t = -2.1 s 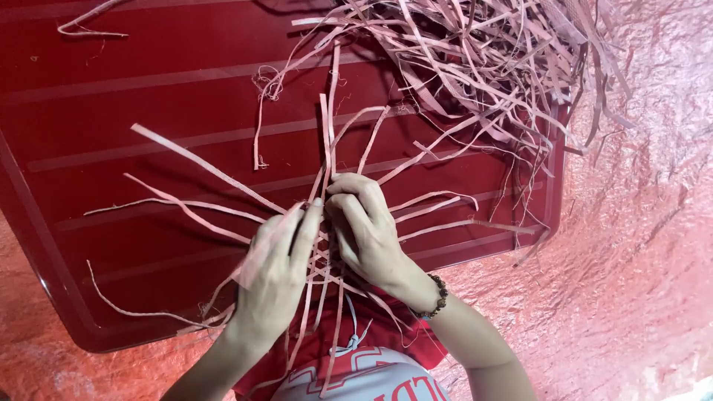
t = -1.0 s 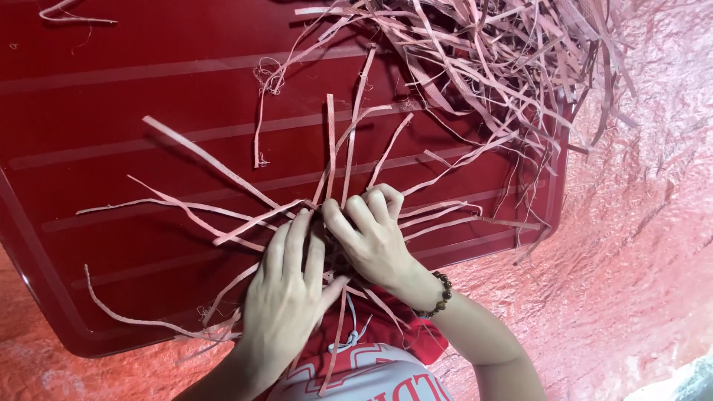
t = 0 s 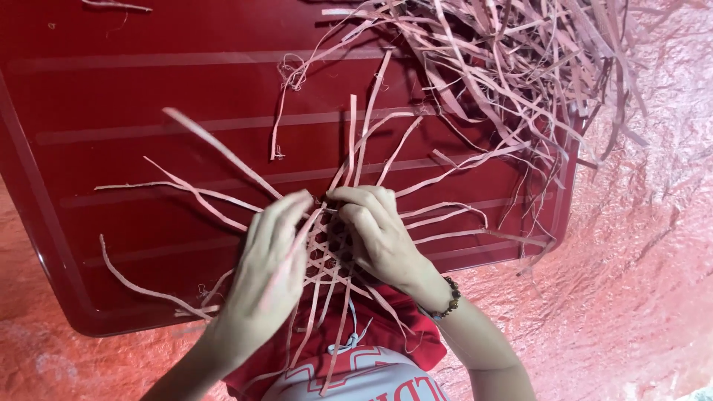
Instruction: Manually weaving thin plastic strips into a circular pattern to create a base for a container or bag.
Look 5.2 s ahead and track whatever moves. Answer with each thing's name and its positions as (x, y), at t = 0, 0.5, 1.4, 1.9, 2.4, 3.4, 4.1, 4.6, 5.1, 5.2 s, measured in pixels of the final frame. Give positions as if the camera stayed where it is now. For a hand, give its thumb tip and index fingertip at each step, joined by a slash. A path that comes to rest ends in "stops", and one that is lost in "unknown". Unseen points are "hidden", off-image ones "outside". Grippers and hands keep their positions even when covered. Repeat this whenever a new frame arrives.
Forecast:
pink woven strip base: (328, 247) (332, 250) (334, 254) (347, 251) (346, 250) (334, 240) (329, 244) (335, 242) (334, 250) (331, 252)
left hand: (298, 238)/(308, 201) (322, 213)/(322, 205) (310, 228)/(310, 186) (330, 223)/(340, 205) (320, 225)/(338, 206) (298, 228)/(318, 196) (316, 209)/(323, 203) (308, 210)/(321, 202) (300, 219)/(323, 209) (301, 218)/(318, 206)
right hand: (337, 225)/(344, 217) (348, 219)/(343, 222) (350, 218)/(352, 217) (353, 216)/(356, 216) (390, 235)/(393, 222) (361, 210)/(351, 200) (355, 207)/(346, 192) (346, 187)/(353, 189) (346, 191)/(359, 193) (355, 204)/(362, 184)

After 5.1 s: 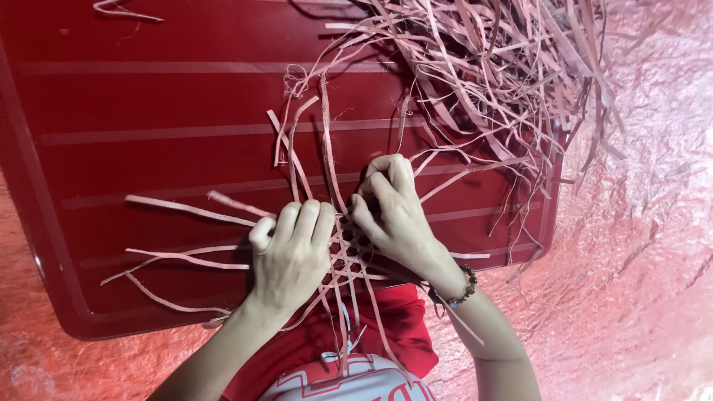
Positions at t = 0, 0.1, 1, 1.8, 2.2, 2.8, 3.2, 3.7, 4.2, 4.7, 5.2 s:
pink woven strip base: (339, 252) (335, 254) (326, 253) (327, 251) (329, 259) (327, 262) (327, 263) (327, 262) (327, 258) (326, 263) (324, 264)
left hand: (305, 221)/(328, 212) (307, 220)/(323, 209) (307, 215)/(320, 209) (304, 217)/(319, 207) (299, 226)/(319, 216) (311, 218)/(316, 218) (311, 224)/(317, 206) (314, 221)/(317, 203) (320, 224)/(320, 227) (309, 229)/(321, 224) (318, 220)/(311, 222)
right hand: (351, 195)/(363, 197) (361, 206)/(368, 188) (330, 249)/(336, 223) (333, 246)/(333, 225) (337, 227)/(342, 194) (335, 219)/(334, 214) (337, 222)/(335, 219) (348, 231)/(338, 233) (343, 220)/(336, 214) (340, 219)/(335, 216) (333, 222)/(328, 215)

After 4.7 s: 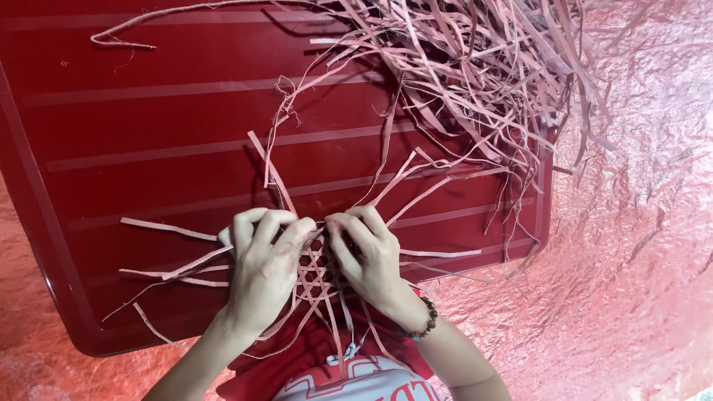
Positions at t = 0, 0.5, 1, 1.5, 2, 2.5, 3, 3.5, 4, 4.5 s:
left hand: (301, 236)/(312, 231) (309, 227)/(302, 229) (299, 239)/(302, 236) (298, 234)/(305, 224) (305, 227)/(311, 223) (306, 233)/(307, 233) (307, 233)/(305, 234) (295, 241)/(298, 220) (300, 245)/(292, 237) (330, 252)/(297, 233)
right hand: (330, 224)/(325, 222) (323, 228)/(317, 222) (309, 232)/(308, 228) (320, 235)/(323, 241) (324, 236)/(316, 237) (324, 237)/(313, 232) (327, 236)/(325, 228) (322, 231)/(323, 224) (327, 224)/(328, 218) (331, 221)/(331, 217)

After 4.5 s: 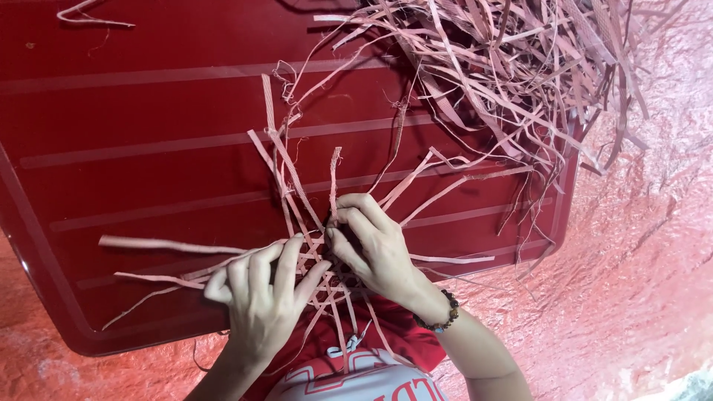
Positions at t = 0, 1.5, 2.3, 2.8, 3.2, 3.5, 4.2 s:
left hand: (332, 260)/(297, 240) (304, 235)/(309, 234) (290, 214)/(304, 220) (309, 223)/(314, 224) (315, 225)/(319, 221) (312, 229)/(310, 236) (308, 232)/(317, 234)
right hand: (333, 229)/(333, 223) (330, 245)/(333, 222) (339, 226)/(337, 220) (345, 224)/(340, 221) (344, 225)/(341, 221) (338, 228)/(337, 224) (341, 237)/(340, 233)

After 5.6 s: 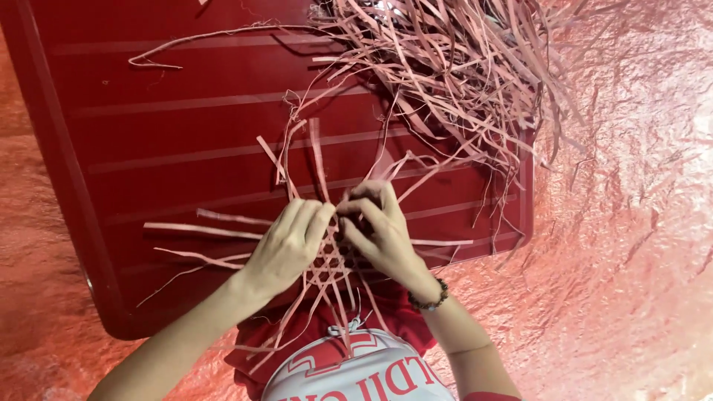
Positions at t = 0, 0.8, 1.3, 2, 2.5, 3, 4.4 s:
pink woven strip base: (328, 254) (326, 246) (324, 246) (320, 241) stops
left hand: (312, 218)/(330, 209) (306, 213)/(328, 204) (306, 213)/(330, 203) (295, 219)/(304, 210) (314, 234)/(300, 220) (311, 234)/(302, 221) (306, 226)/(317, 202)
right hand: (344, 219)/(341, 208) (334, 214)/(340, 201) (332, 210)/(335, 203) stops

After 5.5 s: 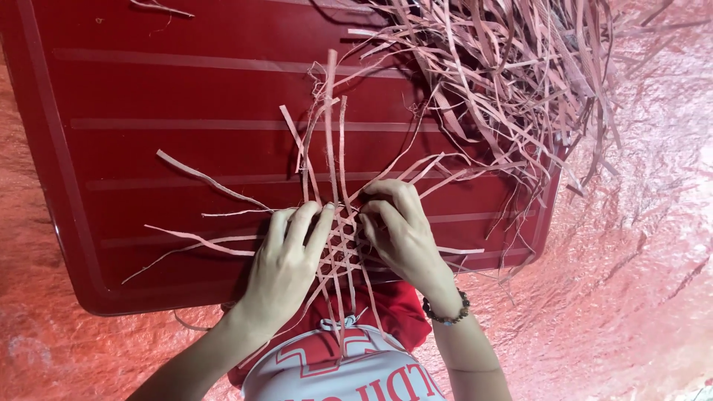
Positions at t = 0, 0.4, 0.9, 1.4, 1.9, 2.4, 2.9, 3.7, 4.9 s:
pink woven strip base: (339, 243) (339, 242) (339, 246) (338, 244) (338, 244) (336, 246) (338, 249) (350, 253) (345, 248)
left hand: (312, 228)/(327, 210) (306, 231)/(330, 208) (295, 246)/(330, 211) (302, 236)/(329, 212) (309, 233)/(327, 212) (313, 234)/(330, 210) (315, 227)/(329, 215) (337, 224)/(349, 212) (334, 213)/(336, 212)
right hand: (361, 210)/(365, 211) (361, 213)/(361, 215) (362, 201)/(361, 192) (350, 200)/(347, 199) (344, 200)/(352, 200) (351, 207)/(353, 206) (351, 204)/(356, 204) (356, 205)/(363, 205) (365, 218)/(366, 216)

